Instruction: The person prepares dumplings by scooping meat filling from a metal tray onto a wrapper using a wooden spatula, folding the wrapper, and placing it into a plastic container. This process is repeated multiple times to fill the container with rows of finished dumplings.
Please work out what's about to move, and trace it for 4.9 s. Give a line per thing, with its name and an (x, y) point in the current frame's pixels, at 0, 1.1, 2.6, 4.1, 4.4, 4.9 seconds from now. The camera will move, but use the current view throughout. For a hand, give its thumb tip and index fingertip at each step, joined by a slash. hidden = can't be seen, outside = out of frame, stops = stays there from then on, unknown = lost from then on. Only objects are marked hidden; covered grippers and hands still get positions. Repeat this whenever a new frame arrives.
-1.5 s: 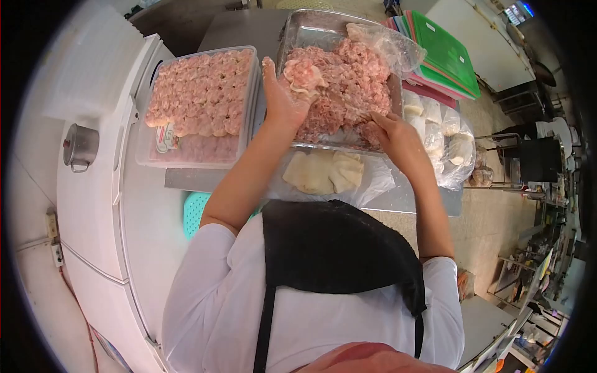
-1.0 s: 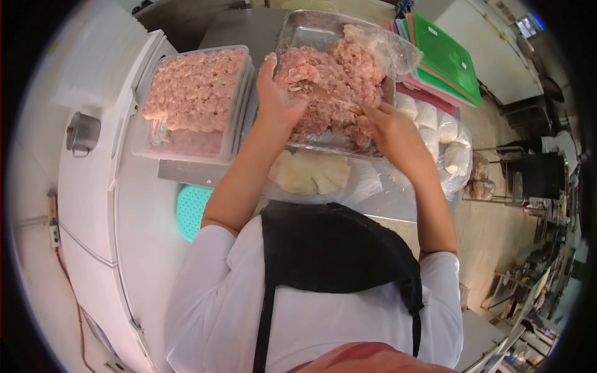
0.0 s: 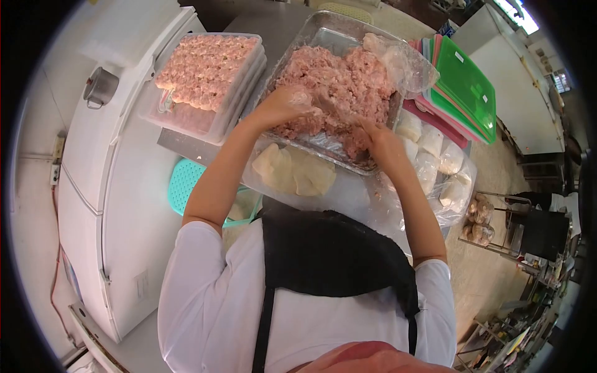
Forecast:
wooden spatula: (340, 113) (239, 113) (318, 150) (286, 134) (284, 133) (320, 98)
dumpling wrapper with meat filling: (300, 101) (203, 100) hidden hidden hidden hidden
dumpling wrapper with meat filling: hidden hidden hidden (215, 100) (213, 88) (293, 80)
left hand: (311, 115)/(313, 93) (210, 115)/(216, 92) (182, 102)/(182, 82) (205, 89)/(211, 78) (196, 80)/(208, 75) (266, 54)/(306, 58)
right hand: (364, 133)/(362, 120) (263, 136)/(268, 124) (344, 161)/(348, 164) (309, 138)/(319, 143) (295, 138)/(306, 142) (322, 122)/(325, 116)

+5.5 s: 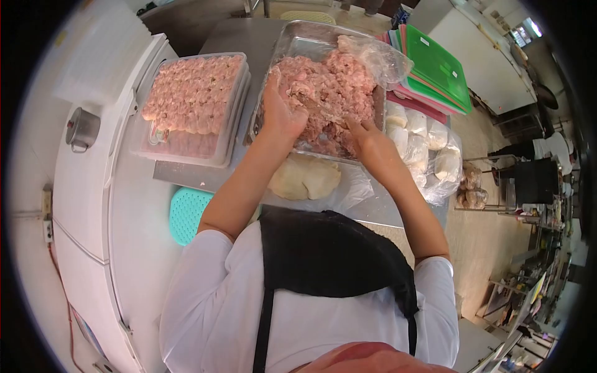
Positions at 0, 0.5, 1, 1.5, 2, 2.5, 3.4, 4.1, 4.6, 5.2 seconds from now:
wooden spatula: (328, 114) (350, 121) (330, 121) (341, 131) (295, 132) (209, 149) (286, 144) (360, 136) (334, 148) (336, 137)
dumpling wrapper with meat filling: (297, 95) (313, 114) (301, 115) (304, 115) (256, 124) (179, 141) (153, 122) hidden hidden hidden
left hand: (275, 71)/(303, 75) (325, 130)/(332, 100) (307, 128)/(298, 112) (310, 136)/(308, 105) (261, 140)/(261, 118) (190, 158)/(195, 135) (157, 122)/(149, 113) (159, 123)/(156, 103) (322, 192)/(327, 182) (321, 184)/(324, 176)
right hand: (354, 139)/(353, 125) (379, 140)/(371, 132) (358, 135)/(353, 122) (371, 142)/(366, 133) (330, 151)/(326, 133) (233, 168)/(237, 154) (292, 161)/(291, 156) (377, 139)/(387, 144) (359, 155)/(364, 158) (351, 138)/(359, 143)

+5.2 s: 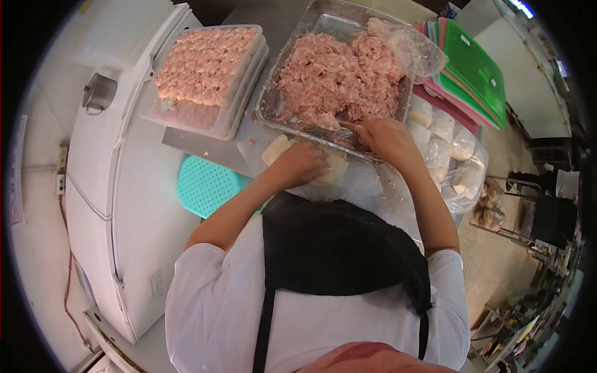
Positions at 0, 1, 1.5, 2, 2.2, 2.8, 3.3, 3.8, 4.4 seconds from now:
wooden spatula: (345, 125) (330, 95) (321, 94) (340, 108) (348, 115) (361, 103) (338, 102) (220, 115) (249, 118)
dumpling wrapper with meat filling: hidden (290, 68) (289, 69) (307, 92) (314, 104) (308, 92) (280, 93) (201, 99) (147, 99)
left hand: (322, 173)/(327, 164) (255, 49)/(296, 50) (264, 45)/(301, 52) (321, 122)/(340, 93) (322, 121)/(327, 98) (327, 105)/(332, 73) (292, 117)/(293, 82) (209, 122)/(215, 95) (148, 111)/(149, 95)
right hand: (360, 129)/(370, 135) (347, 120)/(353, 109) (348, 124)/(349, 106) (373, 139)/(367, 126) (379, 132)/(372, 120) (393, 132)/(386, 117) (375, 123)/(376, 106) (254, 137)/(255, 116) (254, 141)/(261, 126)

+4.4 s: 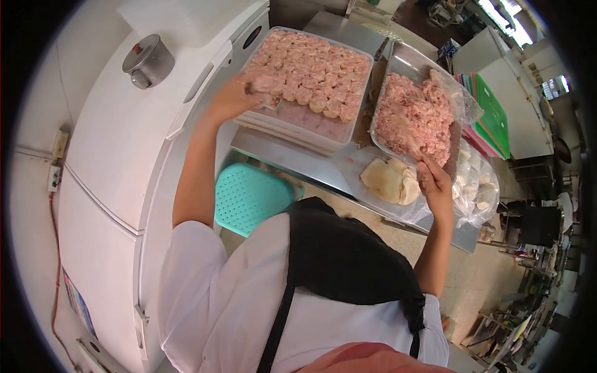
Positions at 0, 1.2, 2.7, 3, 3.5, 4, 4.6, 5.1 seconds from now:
wooden spatula: (410, 145) (435, 151) (444, 170) (446, 159) (451, 137) (441, 137) (464, 138) (447, 146)
dumpling wrapper with meat filling: (266, 85) (247, 71) hidden hidden hidden hidden hidden hidden
dumpling wrapper with meat filling: hidden hidden (431, 163) (423, 133) (422, 114) (421, 109) (456, 118) (426, 132)
left hand: (268, 99)/(267, 81) (234, 78)/(250, 56) (433, 161)/(429, 154) (418, 128)/(416, 121) (415, 99)/(421, 101) (415, 86)/(427, 98) (458, 131)/(465, 101) (431, 149)/(431, 137)
right hand: (421, 165)/(417, 153) (440, 178)/(434, 171) (452, 174)/(453, 175) (449, 171)/(452, 174) (454, 148)/(448, 142) (452, 161)/(453, 150) (476, 159)/(466, 157) (461, 155)/(456, 148)

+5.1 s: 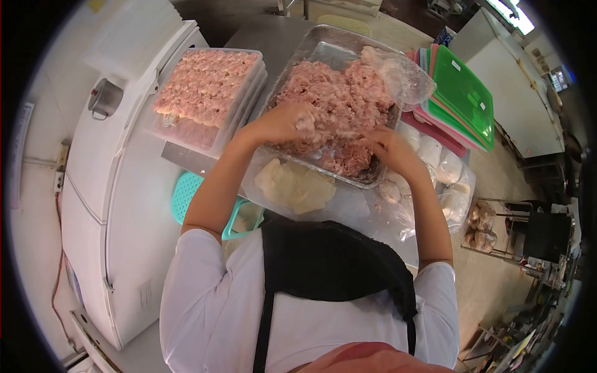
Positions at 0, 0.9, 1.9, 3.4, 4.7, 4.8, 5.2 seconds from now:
wooden spatula: (343, 133) (312, 131) (314, 180) (305, 148) (309, 152) (312, 158) (340, 174)
dumpling wrapper with meat filling: (304, 121) (273, 119) (207, 131) stops
left hand: (308, 141)/(316, 126) (283, 141)/(286, 117) (208, 144)/(211, 120) (195, 129)/(195, 103) (203, 146)/(212, 127) (229, 167)/(240, 150) (290, 196)/(303, 186)
right hand: (368, 144)/(363, 134) (342, 157)/(340, 142) (310, 215)/(312, 205) (316, 176)/(317, 168) (322, 182)/(323, 185) (331, 179)/(342, 184) (358, 179)/(366, 186)

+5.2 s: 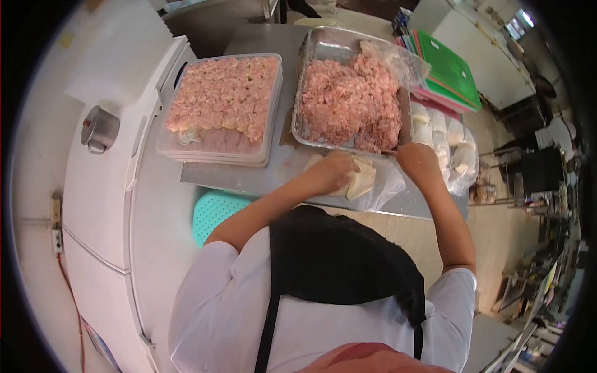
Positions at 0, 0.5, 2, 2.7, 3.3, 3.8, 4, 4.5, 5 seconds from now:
wooden spatula: (386, 152) (373, 147) (394, 143) (335, 142) (347, 140) (362, 106) (378, 123) (384, 116) (399, 116)
dumpling wrapper with meat filling: hidden hidden (317, 111) (265, 103) (258, 100) (341, 101) (335, 106) (347, 100) (377, 111)
left hand: (348, 182)/(358, 170) (368, 180)/(370, 173) (312, 102)/(313, 94) (253, 97)/(252, 90) (241, 95)/(244, 93) (315, 86)/(335, 79) (309, 91)/(338, 88) (336, 79)/(348, 82) (390, 128)/(387, 108)
right hand: (403, 152)/(410, 157) (395, 147)/(395, 154) (406, 139)/(411, 144) (348, 144)/(352, 145) (356, 144)/(357, 144) (371, 122)/(370, 123) (401, 135)/(399, 127) (412, 130)/(405, 119) (426, 135)/(417, 124)

